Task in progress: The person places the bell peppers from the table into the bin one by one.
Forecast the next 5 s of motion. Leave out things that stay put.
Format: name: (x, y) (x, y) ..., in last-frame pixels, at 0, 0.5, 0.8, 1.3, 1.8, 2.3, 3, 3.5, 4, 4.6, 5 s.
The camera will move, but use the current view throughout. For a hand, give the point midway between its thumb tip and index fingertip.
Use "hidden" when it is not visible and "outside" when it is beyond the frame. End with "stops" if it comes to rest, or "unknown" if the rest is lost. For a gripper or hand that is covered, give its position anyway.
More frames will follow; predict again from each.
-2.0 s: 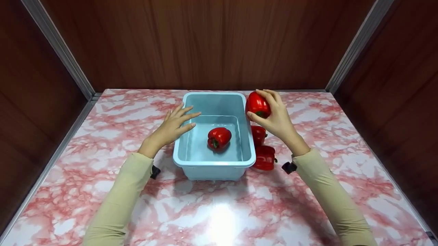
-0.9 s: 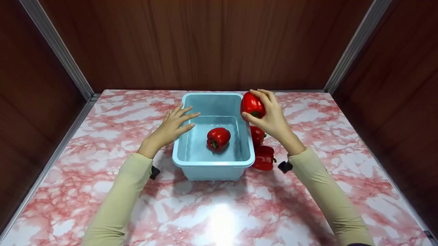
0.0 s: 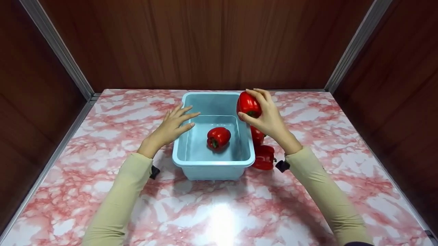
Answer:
red bell pepper: (248, 105) (246, 106) (244, 106) (241, 108) (239, 108) (237, 110) (233, 112) (234, 112) (234, 115) (228, 155) (228, 155)
right hand: (246, 101) (243, 102) (242, 103) (239, 104) (236, 104) (233, 106) (229, 108) (230, 109) (231, 109) (235, 104) (239, 105)

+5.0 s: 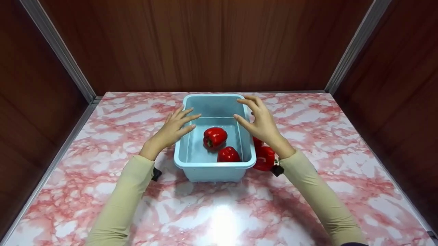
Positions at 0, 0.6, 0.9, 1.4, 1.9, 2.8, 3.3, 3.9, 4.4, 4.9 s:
right hand: (239, 106) (244, 105) (245, 106) (248, 107) (252, 107) (254, 110) (255, 111) (257, 112) (259, 114) (258, 116)

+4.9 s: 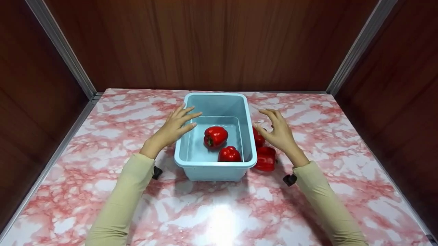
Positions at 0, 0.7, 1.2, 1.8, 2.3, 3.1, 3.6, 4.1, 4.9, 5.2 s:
right hand: (260, 116) (259, 119) (258, 122) (257, 124) (257, 127) (255, 129) stops

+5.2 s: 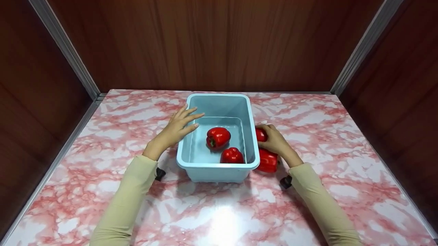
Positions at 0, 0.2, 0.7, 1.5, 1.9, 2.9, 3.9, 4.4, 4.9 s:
red bell pepper: (261, 136) (261, 136) (262, 133) (264, 126) (265, 124) (267, 122) (270, 116) (269, 114) (269, 113)
right hand: (258, 133) (258, 133) (260, 130) (263, 123) (264, 121) (268, 117) (271, 112) (271, 109) (271, 108)

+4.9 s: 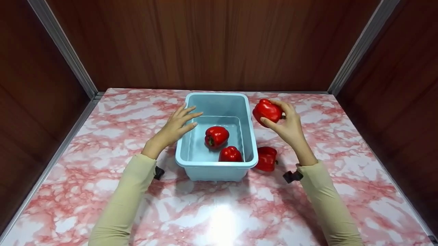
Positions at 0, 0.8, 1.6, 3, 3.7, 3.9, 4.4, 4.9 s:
red bell pepper: (267, 112) (264, 111) (261, 110) (253, 112) (251, 112) (250, 112) (248, 114) (245, 115)
right hand: (269, 107) (266, 106) (262, 106) (255, 108) (252, 108) (252, 108) (249, 110) (247, 111)

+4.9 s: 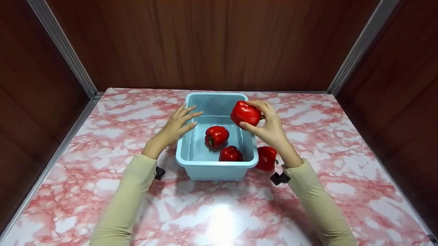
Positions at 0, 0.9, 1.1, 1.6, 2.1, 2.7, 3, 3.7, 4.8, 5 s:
red bell pepper: (246, 115) (242, 117) (241, 117) (240, 118) (237, 120) (236, 123) (236, 123) (233, 125) (231, 139) (231, 139)
right hand: (247, 111) (242, 114) (242, 114) (240, 115) (238, 117) (236, 120) (236, 120) (233, 122) (234, 119) (236, 120)

